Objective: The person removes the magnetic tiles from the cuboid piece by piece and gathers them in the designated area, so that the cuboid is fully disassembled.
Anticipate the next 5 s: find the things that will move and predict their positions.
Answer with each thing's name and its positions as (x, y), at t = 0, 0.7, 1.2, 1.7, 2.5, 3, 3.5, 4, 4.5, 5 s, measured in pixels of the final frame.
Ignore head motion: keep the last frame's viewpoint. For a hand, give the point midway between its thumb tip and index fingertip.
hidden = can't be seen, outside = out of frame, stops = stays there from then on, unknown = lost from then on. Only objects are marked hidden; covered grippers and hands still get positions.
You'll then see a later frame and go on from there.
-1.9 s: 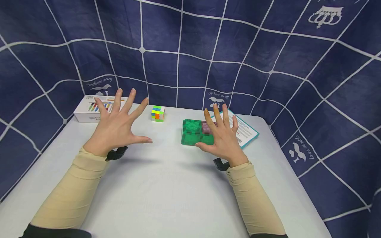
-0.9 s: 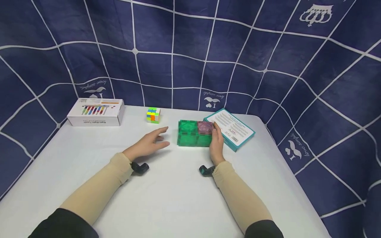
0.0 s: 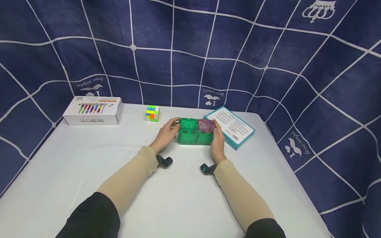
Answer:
green square magnetic tile: (178, 131) (175, 131) (170, 134) (126, 131) (108, 136) (106, 137) (110, 137) stops
left hand: (177, 121) (170, 123) (161, 125) (116, 122) (97, 130) (96, 132) (112, 127) (178, 132) (183, 130) (184, 129)

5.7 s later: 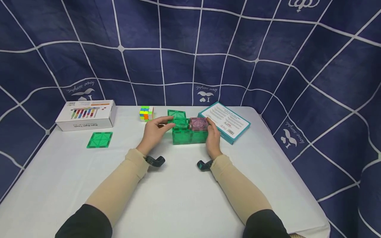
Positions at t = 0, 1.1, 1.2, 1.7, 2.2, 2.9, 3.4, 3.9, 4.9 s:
green square magnetic tile: (177, 119) (123, 138) (123, 138) (123, 140) stops
green square magnetic tile: (182, 138) (182, 138) (182, 138) (182, 138) (182, 138) (182, 138) (182, 137) (180, 137) (147, 138)
left hand: (170, 121) (113, 143) (113, 143) (113, 145) (115, 143) (173, 134) (174, 133) (171, 132) (140, 129)

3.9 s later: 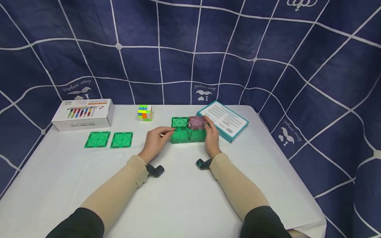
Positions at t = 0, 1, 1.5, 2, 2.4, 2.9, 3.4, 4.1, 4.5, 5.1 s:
green square magnetic tile: (180, 136) (148, 137) (146, 137) (150, 140) stops
green square magnetic tile: (180, 122) (180, 122) (180, 122) (180, 122) (180, 122) (180, 123) (181, 123) (171, 118) (157, 131) (87, 169)
left hand: (170, 131) (139, 128) (137, 129) (138, 130) (160, 119) (173, 118) (173, 118) (160, 111) (145, 121) (78, 156)

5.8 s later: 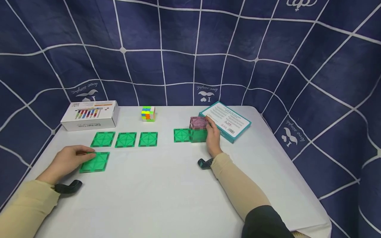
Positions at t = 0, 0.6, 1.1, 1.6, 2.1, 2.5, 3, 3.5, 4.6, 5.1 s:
green square magnetic tile: (182, 135) (182, 135) (182, 135) (182, 134) (182, 134) (177, 129) (150, 138) (121, 157) (121, 158) (124, 159)
left hand: (89, 155) (127, 143) (174, 135) (177, 132) (177, 133) (171, 127) (141, 134) (112, 152) (113, 157) (104, 152)

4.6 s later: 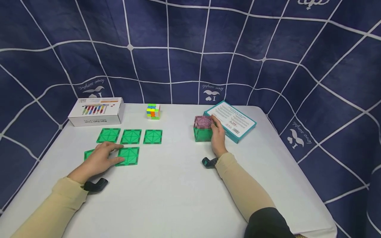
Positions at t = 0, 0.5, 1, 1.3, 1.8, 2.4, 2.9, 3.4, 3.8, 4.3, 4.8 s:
pink square magnetic tile: (203, 122) (203, 122) (203, 122) (203, 122) (205, 123) (206, 122) (207, 121) (179, 140) (154, 156) stops
left hand: (119, 154) (109, 149) (121, 141) (158, 134) (199, 128) (200, 126) (201, 122) (169, 145) (146, 162) (145, 163) (145, 165)
right hand: (211, 119) (212, 120) (210, 122) (208, 127) (208, 128) (208, 128) (207, 128) (208, 128) (208, 128) (212, 120) (212, 121)

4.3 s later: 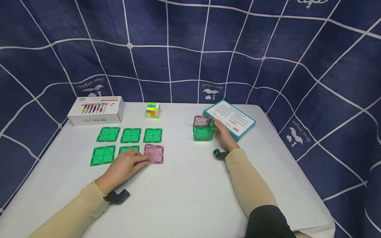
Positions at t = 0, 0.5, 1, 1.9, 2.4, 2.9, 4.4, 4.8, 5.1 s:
pink square magnetic tile: (154, 154) (154, 156) (161, 159) (161, 159) (161, 159) (161, 159) (161, 159) (161, 159) hidden
green square magnetic tile: (202, 134) (202, 134) (202, 134) (202, 135) (201, 145) (181, 152) (94, 183) stops
left hand: (146, 162) (145, 164) (177, 140) (197, 132) (194, 138) (173, 144) (92, 170) (169, 129) (191, 116)

